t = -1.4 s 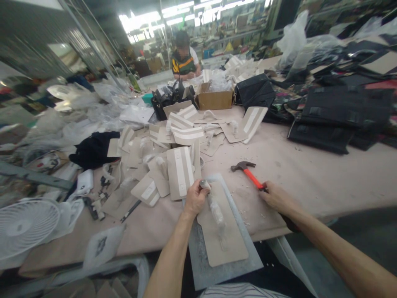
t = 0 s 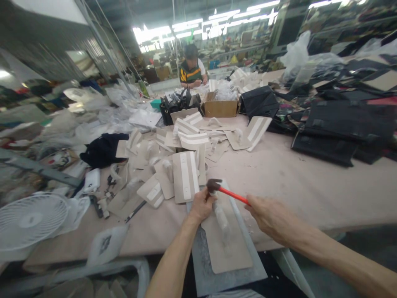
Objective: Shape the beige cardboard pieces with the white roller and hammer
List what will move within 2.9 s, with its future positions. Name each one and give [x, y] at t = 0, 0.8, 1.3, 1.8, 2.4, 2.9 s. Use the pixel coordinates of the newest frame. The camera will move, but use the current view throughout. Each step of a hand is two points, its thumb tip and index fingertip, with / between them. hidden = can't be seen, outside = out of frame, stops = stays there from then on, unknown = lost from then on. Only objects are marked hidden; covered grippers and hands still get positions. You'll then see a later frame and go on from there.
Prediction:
claw hammer with red and black handle: [241, 199] [269, 190] [269, 190] [269, 190] [268, 188] [262, 184]
white roller with metal end: [211, 194] [211, 187] [196, 185] [212, 190] [215, 192] [219, 195]
beige cardboard piece with handle: [226, 233] [231, 232] [234, 232] [234, 237] [234, 234] [234, 234]
left hand: [216, 196]/[218, 194] [219, 189]/[216, 186] [203, 185]/[201, 183] [217, 192]/[216, 190] [220, 196]/[219, 191] [221, 199]/[223, 196]

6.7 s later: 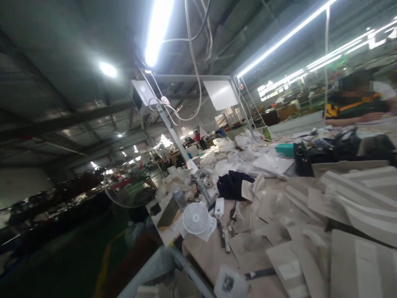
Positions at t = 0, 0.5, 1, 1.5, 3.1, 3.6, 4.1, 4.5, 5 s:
left hand: [258, 239]/[251, 212] outside outside outside unknown

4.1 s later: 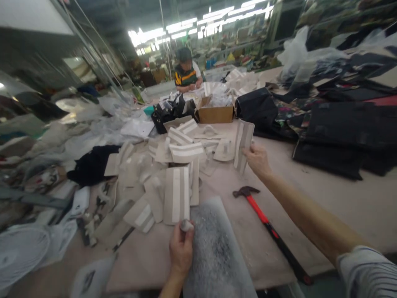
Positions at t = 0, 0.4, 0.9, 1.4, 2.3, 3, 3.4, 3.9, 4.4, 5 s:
claw hammer with red and black handle: [267, 223] [267, 223] [267, 223] [264, 224] [254, 207] [248, 217] [265, 232] [265, 232] [260, 226] [244, 239]
white roller with metal end: [186, 226] [175, 227] [195, 219] [196, 218] [201, 222] [202, 224] [186, 214] [194, 218] [198, 220] [203, 223]
beige cardboard piece with handle: [243, 146] [213, 262] [213, 271] [214, 270] [214, 270] [214, 270] [211, 264] [220, 271] [223, 276] [223, 276]
left hand: [193, 230]/[190, 226] [180, 225]/[178, 222] [201, 220]/[199, 214] [202, 221]/[200, 216] [205, 228]/[208, 225] [206, 229]/[207, 225] [192, 215]/[189, 211] [201, 221]/[199, 216] [204, 223]/[202, 218] [206, 228]/[207, 223]
right hand: [241, 148]/[236, 151] [225, 269]/[213, 272] [234, 265]/[213, 262] [262, 222]/[262, 220] [245, 224]/[252, 232] [246, 227]/[239, 216] [211, 264]/[208, 261] [206, 249]/[209, 241] [254, 224]/[257, 222] [241, 240]/[248, 248]

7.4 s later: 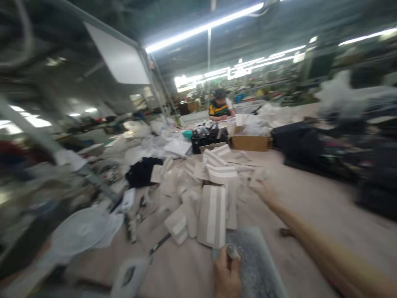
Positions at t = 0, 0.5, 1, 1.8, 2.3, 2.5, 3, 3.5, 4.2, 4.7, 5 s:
claw hammer with red and black handle: [295, 240] [295, 240] [295, 240] [295, 240] [341, 284] [343, 273] outside [318, 272] [323, 280] stops
white roller with metal end: hidden hidden [216, 251] [240, 239] [247, 241] [252, 247] [248, 243] [248, 247] [213, 215] [236, 240] [236, 241]
beige cardboard piece with handle: [259, 178] [259, 222] [260, 277] outside outside outside outside outside [244, 247] outside outside

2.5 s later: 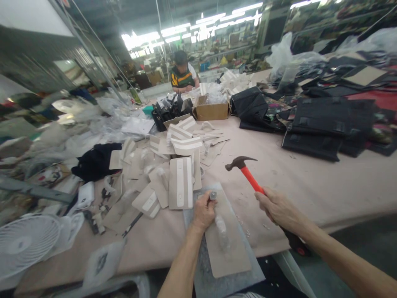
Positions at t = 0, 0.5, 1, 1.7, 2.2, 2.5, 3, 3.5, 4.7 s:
claw hammer with red and black handle: [260, 192] [289, 154] [252, 198] [256, 202] [256, 202] [256, 202] [256, 203] [250, 202] [247, 166]
white roller with metal end: [213, 196] [209, 195] [210, 197] [173, 181] [200, 196] [199, 196] [202, 196] [200, 196] [205, 199]
beige cardboard piece with handle: [226, 236] [226, 236] [226, 236] [206, 199] [222, 239] [224, 236] stops
left hand: [212, 199]/[215, 194] [212, 199]/[213, 195] [212, 200]/[214, 195] [183, 182]/[178, 179] [205, 196]/[204, 194] [204, 198]/[203, 195] [207, 199]/[204, 195] [204, 198]/[204, 194] [208, 201]/[210, 199]
right hand: [253, 191]/[259, 200] [270, 171]/[271, 179] [254, 201]/[257, 206] [221, 208]/[217, 203] [209, 217]/[208, 206] [228, 203]/[228, 194] [251, 204]/[250, 202] [245, 196]/[244, 199] [239, 173]/[248, 181]

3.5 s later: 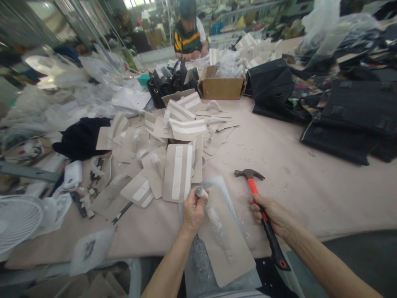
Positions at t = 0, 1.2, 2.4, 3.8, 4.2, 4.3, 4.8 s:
claw hammer with red and black handle: [259, 207] [281, 179] [272, 202] [272, 202] [272, 202] [272, 202] [265, 198]
white roller with metal end: [201, 193] [206, 198] [192, 199] hidden [191, 193] [198, 190] [200, 191]
beige cardboard piece with white stripes and handle: [177, 172] [177, 172] [177, 172] [202, 214] [214, 233] stops
left hand: [205, 196]/[205, 191] [209, 201]/[212, 198] [196, 200]/[197, 196] unknown
right hand: [252, 197]/[251, 200] [266, 188]/[276, 198] [239, 201]/[237, 192] [217, 232]/[206, 220] [234, 250]/[215, 240] [243, 246]/[221, 232] [265, 200]/[263, 199]

